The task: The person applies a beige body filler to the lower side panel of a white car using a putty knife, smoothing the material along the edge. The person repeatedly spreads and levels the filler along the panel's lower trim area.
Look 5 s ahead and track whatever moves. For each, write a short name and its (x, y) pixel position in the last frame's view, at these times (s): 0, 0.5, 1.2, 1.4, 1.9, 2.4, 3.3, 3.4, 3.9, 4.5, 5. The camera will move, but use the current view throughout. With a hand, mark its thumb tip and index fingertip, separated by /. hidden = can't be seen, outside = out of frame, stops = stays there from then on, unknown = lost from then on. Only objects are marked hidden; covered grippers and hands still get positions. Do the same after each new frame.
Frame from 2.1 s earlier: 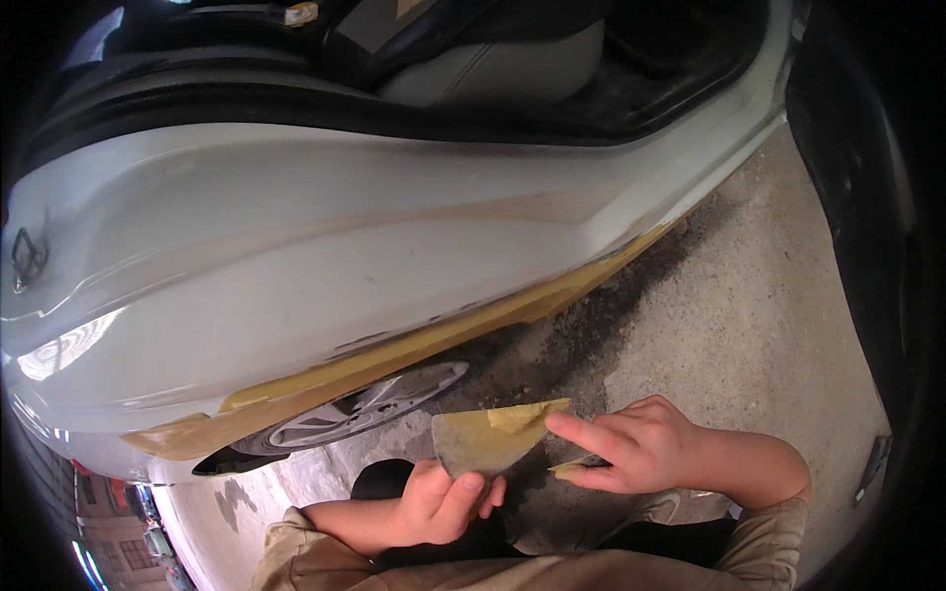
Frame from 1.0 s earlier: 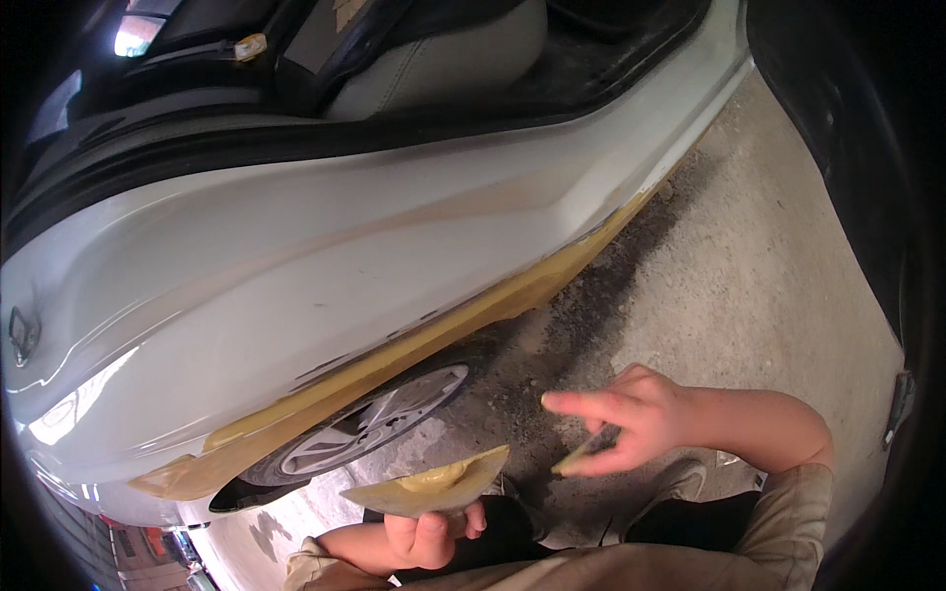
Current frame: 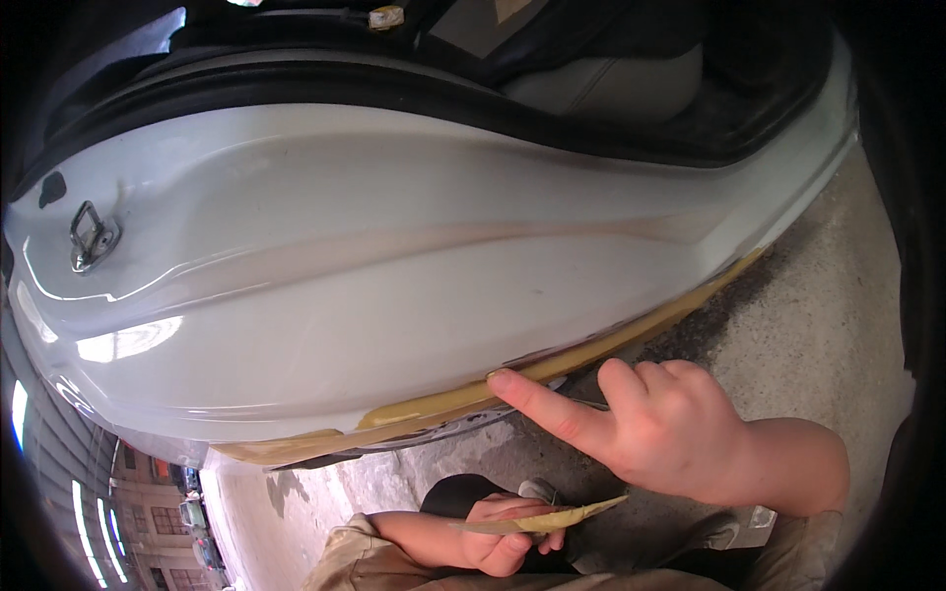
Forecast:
wide putty knife with a lump of beige filler: (535, 522) (533, 522) (528, 516) (527, 517) (525, 512) (527, 510) (533, 507) (533, 506) (546, 475) (536, 491) (514, 510)
flat metal scraper smeared with filler: (616, 414) (616, 410) (609, 402) (606, 400) (601, 394) (638, 378) (648, 370) (658, 364) (681, 477) (656, 470) hidden
left hand: (523, 540)/(570, 508) (521, 543)/(567, 511) (520, 537)/(563, 512) (519, 538)/(562, 512) (519, 533)/(561, 510) (522, 532)/(561, 511) (536, 530)/(567, 513) (533, 530)/(569, 510) (534, 512)/(566, 474) (525, 522)/(566, 497) (518, 532)/(549, 513)
right hand: (607, 402)/(507, 376) (625, 408)/(534, 378) (646, 388)/(563, 357) (640, 387)/(554, 361) (624, 383)/(520, 373) (661, 373)/(575, 355) (669, 363)/(588, 346) (674, 360)/(598, 341) (677, 467)/(616, 477) (679, 441)/(647, 441) (638, 386)/(577, 356)

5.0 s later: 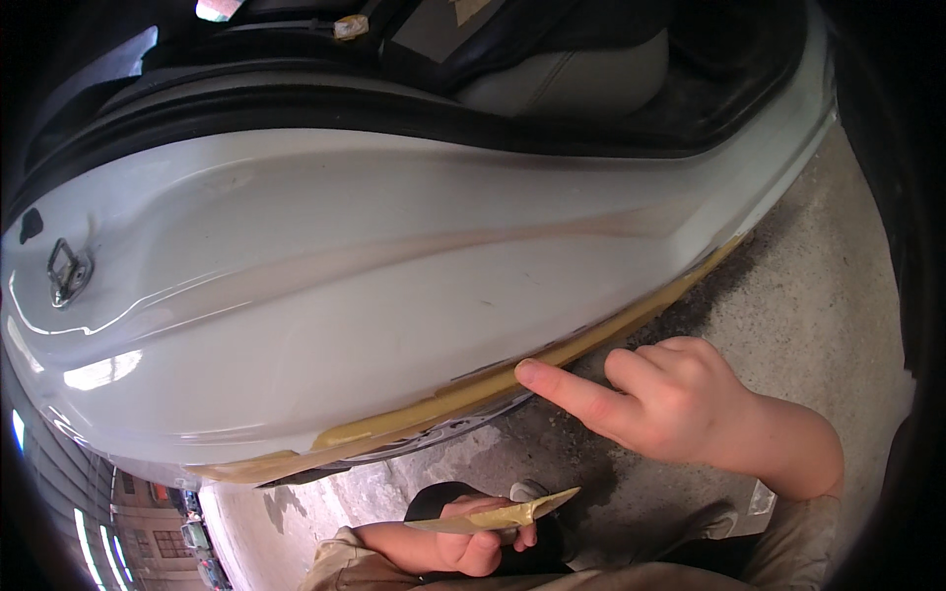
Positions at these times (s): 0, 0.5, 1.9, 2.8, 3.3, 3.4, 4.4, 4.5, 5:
wide putty knife with a lump of beige filler: (494, 519) (493, 514) (499, 512) (516, 507) (512, 522) (510, 521) (485, 520) (484, 521) (488, 513)
flat metal scraper smeared with filler: hidden hidden hidden hidden (651, 383) (633, 389) (659, 359) (661, 354) (695, 336)
left hand: (498, 541)/(532, 520) (497, 533)/(532, 522) (507, 535)/(540, 515) (526, 533)/(552, 519) (522, 545)/(551, 528) (522, 545)/(550, 529) (502, 537)/(531, 532) (476, 537)/(521, 528) (479, 531)/(525, 519)
right hand: (611, 390)/(540, 364) (602, 383)/(520, 369) (598, 382)/(523, 361) (661, 337)/(601, 320) (649, 387)/(623, 322) (635, 392)/(604, 329) (663, 359)/(629, 302) (665, 355)/(633, 298) (694, 340)/(677, 277)

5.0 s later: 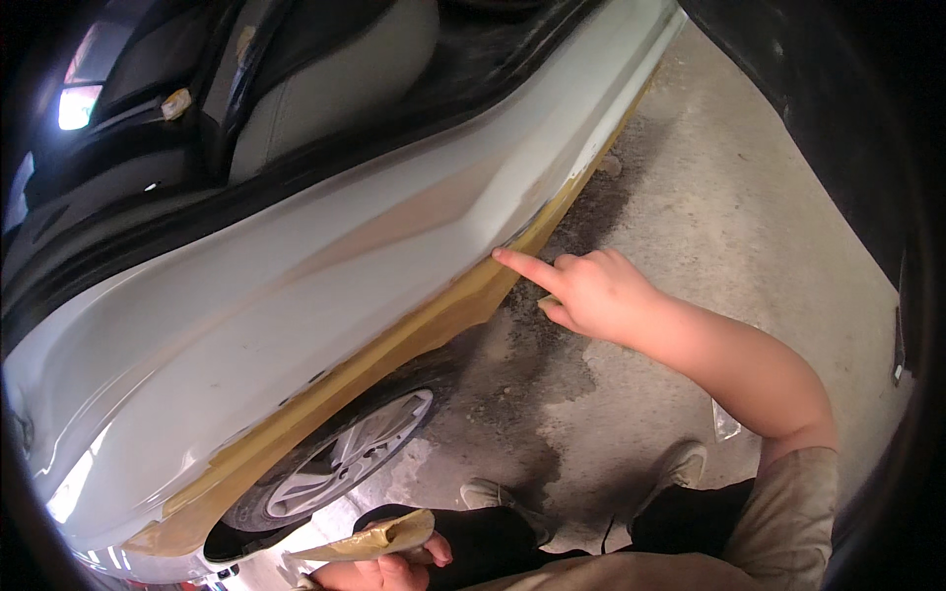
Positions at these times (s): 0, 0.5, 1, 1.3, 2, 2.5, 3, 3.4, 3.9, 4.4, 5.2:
wide putty knife with a lump of beige filler: (368, 542) (371, 537) (371, 532) (392, 493) (383, 504) (367, 524) (366, 527) (366, 521) stops
flat metal scraper smeared with filler: (551, 304) (548, 309) (603, 313) (507, 443) (518, 440) (540, 313) (597, 316) (554, 309) (596, 318) (546, 303) (562, 287)
left hand: (361, 561)/(413, 540) (375, 553)/(424, 532) (376, 543)/(423, 526) (393, 536)/(425, 506) (383, 540)/(413, 507) (373, 546)/(402, 541) (374, 549)/(398, 541) (374, 542)/(403, 524) (371, 535)/(401, 540) (372, 538)/(398, 548) (377, 538)/(393, 484)
right hand: (555, 307)/(504, 251) (547, 315)/(498, 254) (568, 292)/(526, 234) (528, 429)/(462, 405) (532, 433)/(487, 412) (536, 326)/(493, 262) (560, 301)/(519, 238) (548, 317)/(498, 256) (553, 301)/(513, 244) (543, 309)/(491, 262) (559, 292)/(511, 243)

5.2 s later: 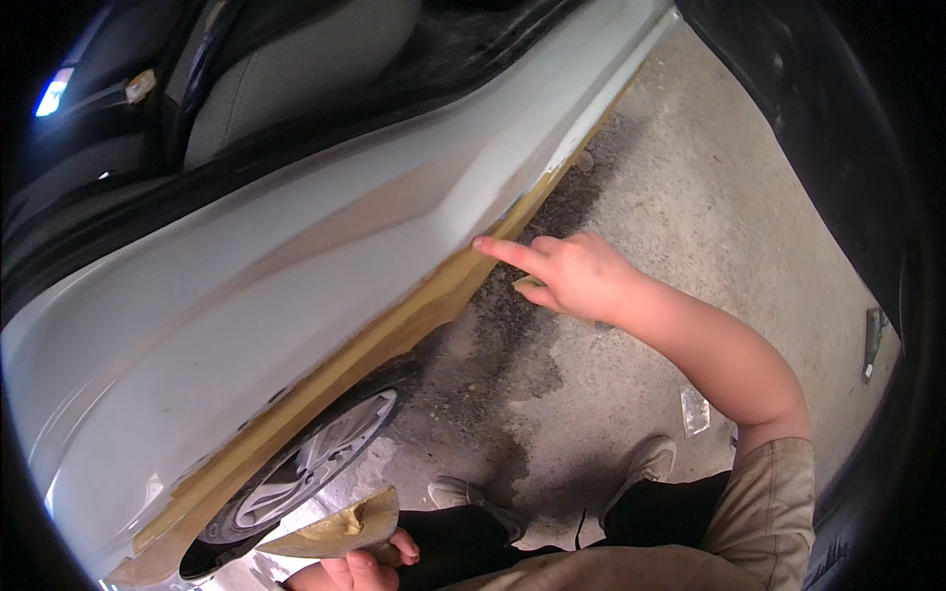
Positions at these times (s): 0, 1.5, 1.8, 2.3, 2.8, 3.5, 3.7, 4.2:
wide putty knife with a lump of beige filler: (338, 532) (381, 496) (381, 494) (365, 508) (366, 511) (358, 511) stops
flat metal scraper smeared with filler: (535, 285) (536, 363) (540, 346) (545, 325) (564, 300) (584, 287) (576, 292) (598, 271)
left hand: (354, 554)/(365, 496) (381, 545)/(396, 506) (383, 540)/(410, 506) (363, 544)/(390, 513) (355, 547)/(389, 522) (353, 545)/(391, 525) (355, 547)/(397, 538) (352, 550)/(393, 534)
right hand: (531, 290)/(483, 238) (510, 339)/(477, 252) (514, 477)/(422, 503) (517, 329)/(498, 246) (532, 285)/(512, 214) (551, 263)/(528, 194) (542, 270)/(515, 206) (561, 250)/(536, 181)

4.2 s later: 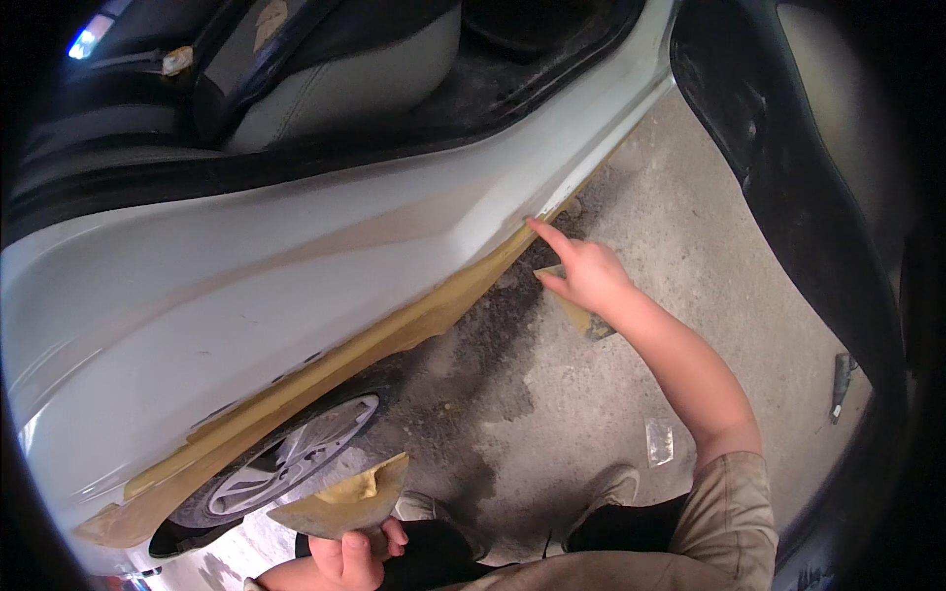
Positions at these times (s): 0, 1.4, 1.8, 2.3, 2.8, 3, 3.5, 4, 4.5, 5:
wide putty knife with a lump of beige filler: (346, 502) (341, 505) (347, 506) (337, 514) stops
flat metal scraper smeared with filler: (576, 303) (565, 313) (595, 287) (565, 312) (579, 293) (558, 316) (563, 314) (567, 311) (576, 304) (576, 301)
left hand: (338, 531)/(375, 523) (338, 533)/(368, 519) (341, 536)/(369, 518) (331, 541)/(357, 520) (342, 544)/(360, 532) (355, 543)/(364, 540) (346, 542)/(365, 538) stops
right hand: (546, 282)/(531, 219) (539, 293)/(519, 233) (572, 259)/(555, 201) (542, 291)/(523, 236) (554, 268)/(549, 210) (537, 295)/(531, 235) (540, 292)/(532, 235) (544, 286)/(538, 227) (554, 278)/(547, 219) (553, 277)/(543, 221)

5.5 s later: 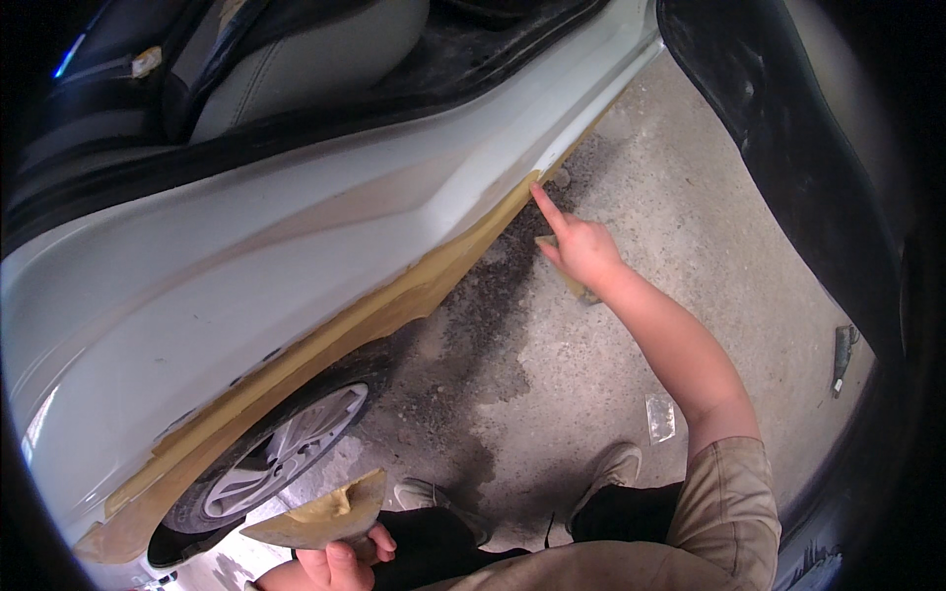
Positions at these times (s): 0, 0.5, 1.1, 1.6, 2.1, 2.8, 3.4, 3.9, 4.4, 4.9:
wide putty knife with a lump of beige filler: (324, 517) (323, 517) (325, 519) (321, 524) (319, 527) (313, 528) (315, 526) (325, 521) (347, 536) (369, 544)
flat metal scraper smeared with filler: (569, 272) (575, 266) (573, 273) (553, 293) (527, 332) (516, 355) (506, 373) (446, 434) (371, 472) (276, 506)
left hand: (331, 541)/(359, 545) (328, 545)/(357, 546) (321, 550)/(341, 517) (329, 552)/(354, 550) (328, 553)/(352, 547) (322, 551)/(346, 529) (314, 551)/(333, 516) (325, 554)/(339, 513) (351, 563)/(389, 533) (357, 572)/(389, 541)
right hand: (545, 246)/(539, 182) (547, 238)/(542, 173) (541, 246)/(547, 174) (519, 267)/(520, 191) (487, 313)/(484, 228) (469, 334)/(464, 242) (456, 353)/(456, 248) (398, 434)/(358, 310) (343, 465)/(253, 379) (284, 500)/(167, 445)

